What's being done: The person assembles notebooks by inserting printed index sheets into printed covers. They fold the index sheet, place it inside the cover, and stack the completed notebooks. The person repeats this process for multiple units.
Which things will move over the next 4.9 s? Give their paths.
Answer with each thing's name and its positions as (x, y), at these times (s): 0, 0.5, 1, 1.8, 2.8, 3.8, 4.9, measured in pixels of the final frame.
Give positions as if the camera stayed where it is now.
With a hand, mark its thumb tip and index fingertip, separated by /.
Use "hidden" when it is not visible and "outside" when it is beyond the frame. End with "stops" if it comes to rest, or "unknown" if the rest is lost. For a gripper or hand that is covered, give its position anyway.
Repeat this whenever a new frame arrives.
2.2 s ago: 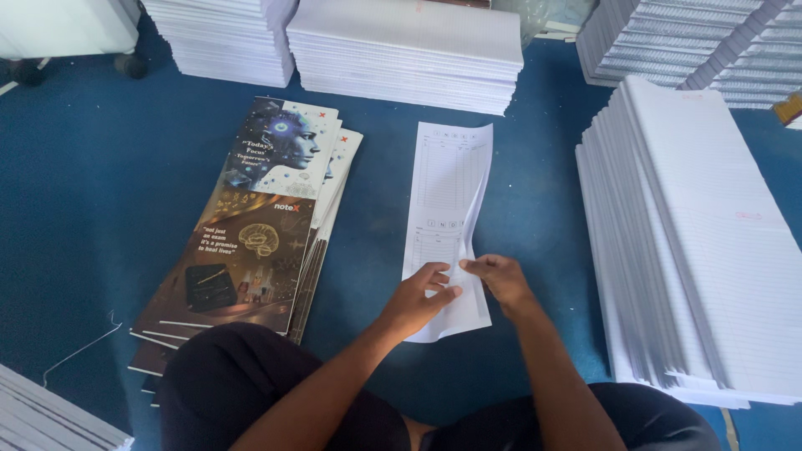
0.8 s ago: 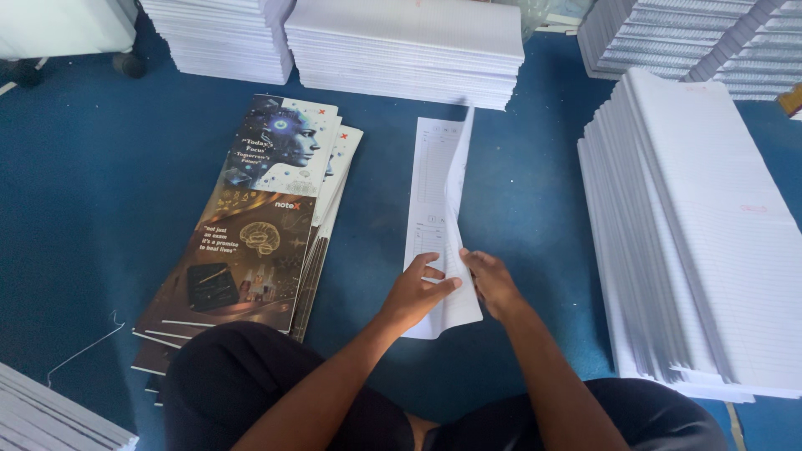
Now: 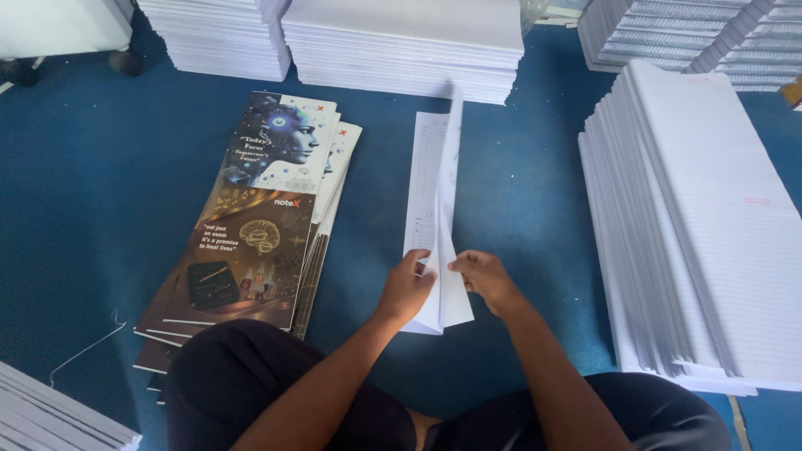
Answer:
white printed index sheet: (437, 222) (453, 214) (457, 210) (458, 222) stops
left hand: (433, 274)/(427, 253) (384, 236)/(395, 225) (360, 251)/(371, 247) (371, 274)/(366, 263) (390, 266)/(387, 255) (382, 269)/(376, 261) (379, 287)/(351, 264)
right hand: (452, 264)/(452, 268) (522, 248)/(523, 251) (554, 265)/(560, 273) (551, 282)/(567, 284) (685, 260)/(714, 229) (681, 224)/(721, 232) (734, 223)/(734, 231)

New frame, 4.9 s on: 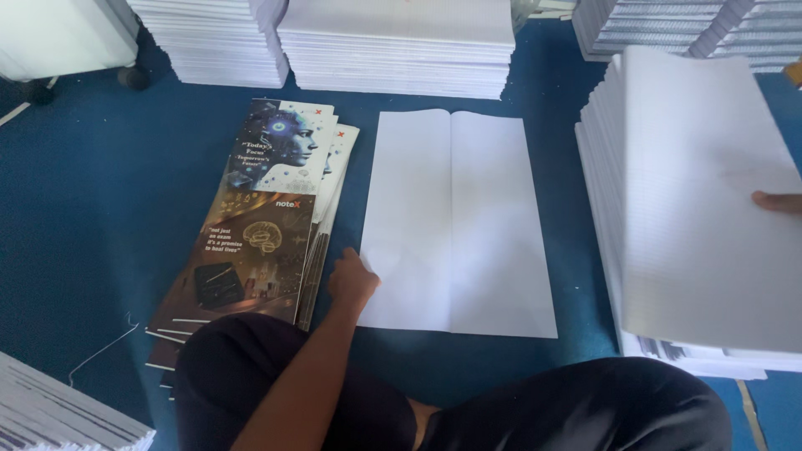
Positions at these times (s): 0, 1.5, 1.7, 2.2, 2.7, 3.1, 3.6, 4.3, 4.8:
white printed index sheet: (452, 218) (426, 216) (433, 230) (475, 227) (474, 227) (466, 222) (446, 224) (442, 220) (442, 219)
folded bundle of ruled pages: (714, 198) (488, 218) (493, 223) (525, 218) hidden hidden hidden hidden hidden
left hand: (378, 281)/(350, 258) (403, 256)/(398, 259) (421, 262)/(416, 258) (428, 259)/(422, 244) (429, 270)/(427, 252) (423, 258)/(410, 243) (388, 209)/(404, 211) stops
right hand: (730, 206)/(732, 214) (511, 219)/(516, 205) (515, 225)/(518, 211) (515, 237)/(522, 226) (503, 231)/(501, 230) (502, 227)/(497, 219) (479, 226)/(479, 214) stops

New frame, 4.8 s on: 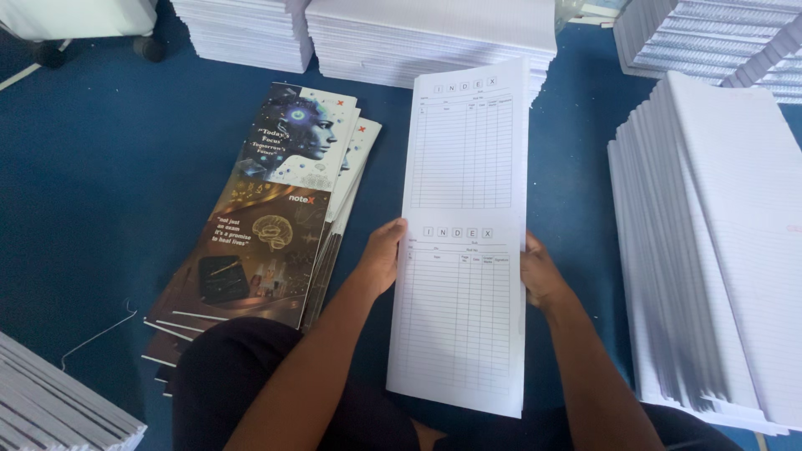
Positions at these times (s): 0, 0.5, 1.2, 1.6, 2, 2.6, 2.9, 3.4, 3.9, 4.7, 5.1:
white printed index sheet: (460, 233) (460, 233) (462, 234) (456, 235) (460, 232) (458, 232) (463, 229) (469, 227) (475, 230) (483, 229) (479, 239)
left hand: (403, 217)/(418, 223) (403, 218)/(418, 224) (415, 218)/(425, 225) (412, 221)/(414, 223) (401, 216)/(415, 220) (419, 219)/(425, 220) (422, 217)/(428, 212) (424, 211)/(434, 204) (430, 215)/(439, 208) (438, 243)/(443, 243) (440, 269)/(436, 273)
right hand: (494, 247)/(495, 227) (493, 245)/(496, 226) (496, 248)/(494, 230) (491, 244)/(493, 225) (494, 242)/(496, 223) (494, 243)/(493, 220) (497, 234)/(492, 224) (557, 214)/(510, 207) (577, 209)/(512, 204) (514, 227)/(518, 210) (510, 233)/(512, 220)

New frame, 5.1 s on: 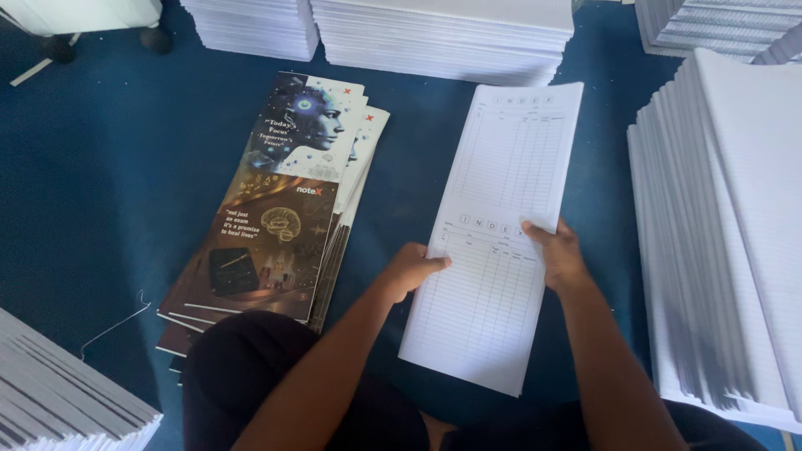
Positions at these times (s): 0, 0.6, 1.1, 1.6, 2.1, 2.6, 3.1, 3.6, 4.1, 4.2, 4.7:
white printed index sheet: (491, 229) (484, 239) (485, 242) (485, 240) (485, 240) (485, 241) (487, 242) (490, 241) (502, 235) (515, 232) (567, 216)
blue and brown printed notebook cover: (282, 185) (282, 185) (282, 185) (282, 185) (282, 185) (275, 186) (308, 192) (309, 191) (353, 183) (368, 183) (428, 211)
left hand: (451, 260)/(447, 264) (445, 265)/(441, 270) (448, 266)/(445, 271) (447, 268)/(442, 271) (424, 252)/(409, 267) (340, 232)/(295, 202) (362, 234)/(346, 226) (364, 244)/(347, 225) (401, 220)/(389, 217) (412, 222)/(400, 218) (465, 262)/(456, 257)
right hand: (524, 223)/(526, 209) (507, 244)/(512, 234) (504, 250)/(510, 248) (506, 244)/(510, 234) (510, 243)/(511, 232) (510, 244)/(512, 233) (511, 242)/(514, 229) (515, 242)/(519, 230) (527, 237)/(534, 223) (539, 233)/(547, 220) (595, 213)/(604, 197)

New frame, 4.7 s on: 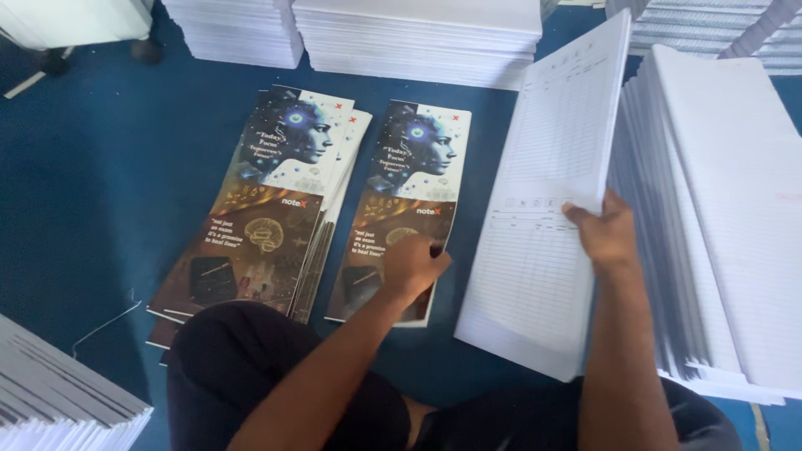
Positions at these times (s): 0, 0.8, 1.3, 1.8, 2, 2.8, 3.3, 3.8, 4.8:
white printed index sheet: (543, 208) (518, 205) (502, 225) (514, 231) (529, 209) hidden hidden hidden hidden
blue and brown printed notebook cover: (407, 204) (418, 199) (436, 207) (455, 219) (464, 227) (460, 209) (460, 204) stops
left hand: (448, 255)/(439, 251) (442, 237)/(442, 234) (466, 248)/(463, 245) (491, 271)/(486, 262) (481, 260)/(476, 264) (401, 204)/(407, 193) stops
right hand: (568, 204)/(576, 189) (541, 208)/(549, 192) (512, 222)/(515, 211) (507, 228)/(508, 212) (506, 227)/(506, 213) (504, 215)/(503, 197) stops

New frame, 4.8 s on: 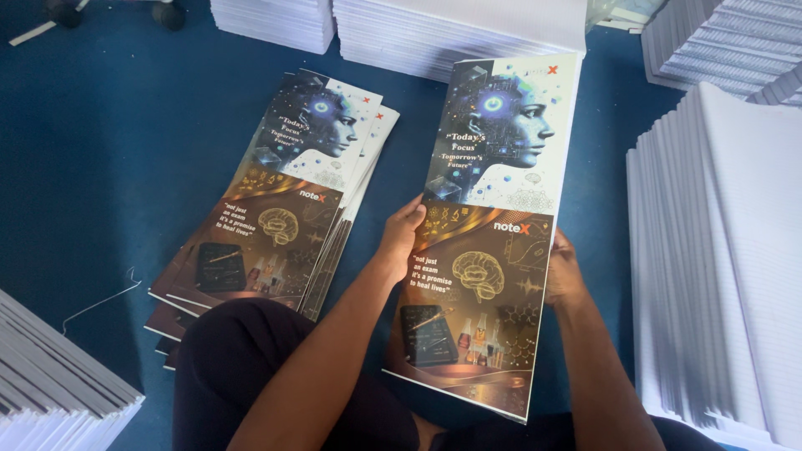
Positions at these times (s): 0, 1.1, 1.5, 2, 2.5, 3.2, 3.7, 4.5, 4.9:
blue and brown printed notebook cover: (487, 215) (496, 211) (496, 211) (494, 218) (490, 221) (482, 230) (477, 238) (478, 235) (477, 232)
left hand: (425, 204)/(429, 194) (430, 202)/(436, 188) (436, 206)/(440, 187) (454, 228)/(441, 192) (451, 230)/(448, 210) (448, 235)/(447, 215) (442, 240)/(442, 229) (440, 280)/(439, 261) (437, 277)/(437, 254)
right hand: (530, 235)/(528, 222) (531, 238)/(531, 223) (533, 241)/(532, 231) (536, 241)/(533, 232) (526, 252)/(532, 225) (550, 230)/(516, 233) (507, 253)/(521, 234) (509, 246)/(512, 238) (502, 267)/(499, 272)

